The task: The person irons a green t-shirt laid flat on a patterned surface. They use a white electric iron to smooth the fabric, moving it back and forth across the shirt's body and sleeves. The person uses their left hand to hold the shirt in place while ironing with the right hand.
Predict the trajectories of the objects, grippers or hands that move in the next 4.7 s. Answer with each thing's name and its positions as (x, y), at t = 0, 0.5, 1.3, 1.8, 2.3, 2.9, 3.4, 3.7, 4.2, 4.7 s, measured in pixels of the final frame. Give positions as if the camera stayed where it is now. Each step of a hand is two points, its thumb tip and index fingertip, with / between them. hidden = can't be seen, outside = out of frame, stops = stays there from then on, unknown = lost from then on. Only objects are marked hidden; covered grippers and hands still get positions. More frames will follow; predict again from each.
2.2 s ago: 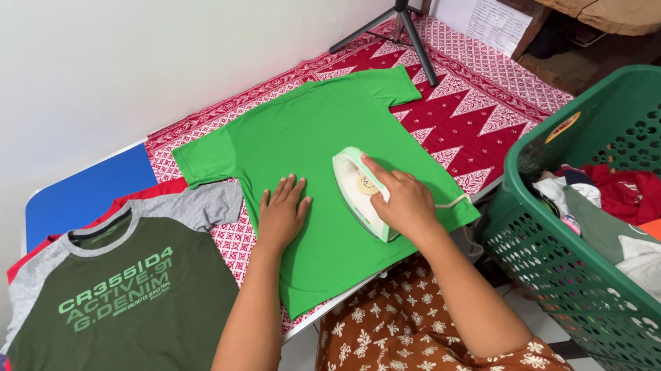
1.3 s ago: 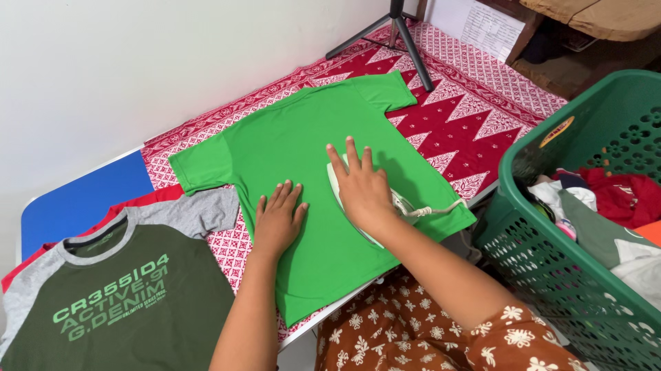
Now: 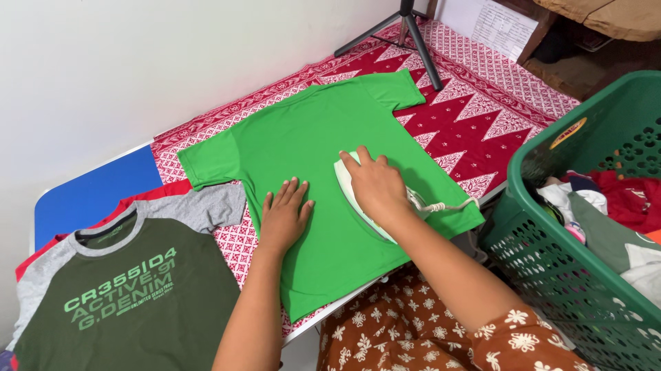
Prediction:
white electric iron: (369, 197) (370, 198) (371, 197) (370, 199) (369, 201) (370, 201) (388, 188) stops
right hand: (365, 178)/(345, 152) (367, 180)/(348, 152) (358, 171)/(356, 145) (358, 178)/(351, 146) (360, 187)/(352, 152) (362, 188)/(353, 153) (379, 174)/(374, 140) (384, 179)/(378, 137) (395, 188)/(377, 136) (379, 190)/(377, 138)

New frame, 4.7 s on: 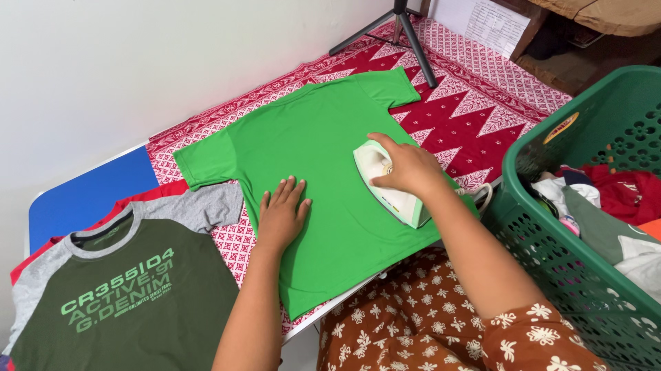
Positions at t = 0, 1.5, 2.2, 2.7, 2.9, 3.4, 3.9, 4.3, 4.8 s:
right hand: (376, 187)/(373, 135) (379, 176)/(373, 131) (396, 182)/(373, 123) (382, 181)/(371, 127) (392, 183)/(371, 128) (380, 181)/(371, 128) (386, 181)/(372, 130) (384, 172)/(370, 123) (387, 188)/(378, 136)

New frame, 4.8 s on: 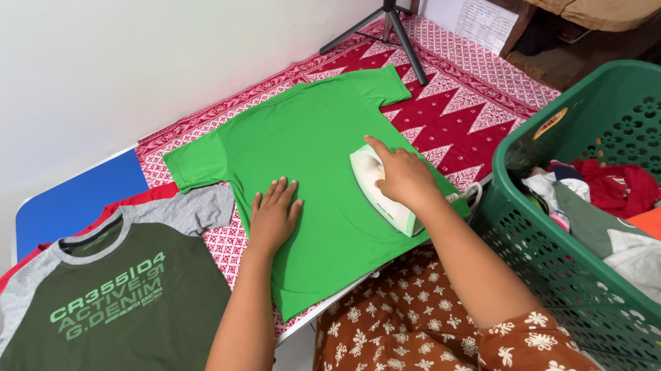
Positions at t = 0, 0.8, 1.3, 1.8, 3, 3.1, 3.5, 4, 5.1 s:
white electric iron: (385, 190) (384, 189) (381, 177) (381, 177) (376, 166) (378, 171) (388, 191) (380, 170) (382, 193)
right hand: (380, 187)/(370, 135) (377, 186)/(371, 134) (375, 172)/(371, 123) (375, 172)/(371, 124) (374, 157)/(367, 116) (376, 162)/(369, 120) (381, 186)/(378, 137) (378, 161)/(371, 119) (375, 186)/(372, 140)

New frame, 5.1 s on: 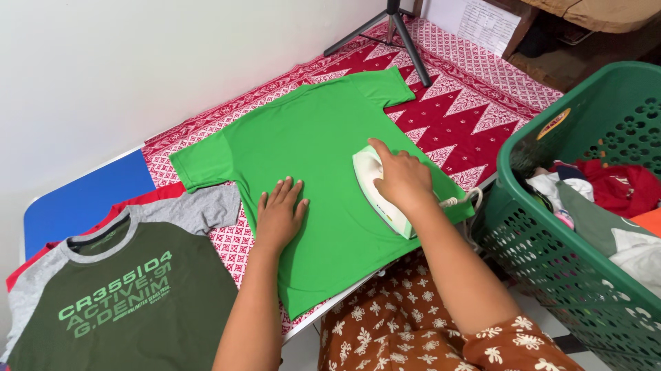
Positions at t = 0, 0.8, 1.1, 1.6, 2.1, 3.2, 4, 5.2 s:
white electric iron: (385, 192) (372, 151) (376, 164) (384, 181) (367, 160) (371, 165) (359, 125) (368, 157)
right hand: (378, 185)/(374, 139) (365, 142)/(362, 104) (368, 155)/(366, 115) (385, 182)/(383, 137) (374, 155)/(367, 118) (381, 164)/(371, 122) (368, 121)/(359, 85) (378, 157)/(367, 113)

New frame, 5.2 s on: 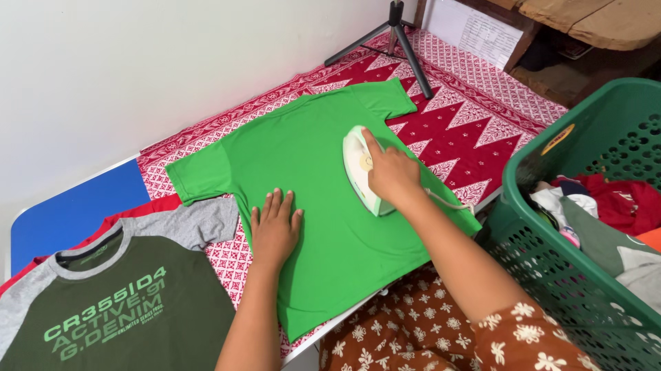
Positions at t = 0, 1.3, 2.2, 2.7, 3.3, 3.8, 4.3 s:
white electric iron: (367, 171) (365, 169) (348, 142) (343, 132) (346, 188) (330, 175) (320, 169)
left hand: (299, 213)/(288, 192) (298, 214)/(287, 192) (299, 214)/(288, 192) (297, 213)/(287, 192) (269, 207)/(251, 194) stops
right hand: (377, 171)/(367, 127) (377, 170)/(363, 127) (357, 140)/(345, 101) (351, 130)/(339, 93) (359, 188)/(341, 148) (341, 171)/(322, 133) (329, 165)/(310, 130)

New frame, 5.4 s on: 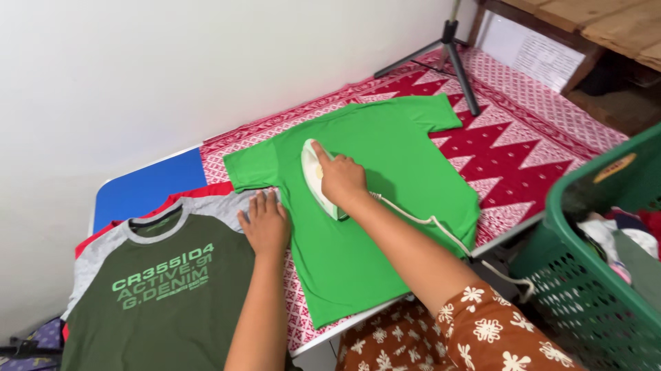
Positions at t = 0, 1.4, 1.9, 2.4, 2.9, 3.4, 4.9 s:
white electric iron: (324, 180) (324, 206) (304, 165) (310, 170) (313, 197) (308, 176) (311, 196)
right hand: (330, 174)/(315, 141) (332, 204)/(318, 163) (309, 159)/(296, 126) (316, 166)/(300, 131) (319, 195)/(304, 157) (315, 173)/(300, 137) (322, 193)/(303, 155)

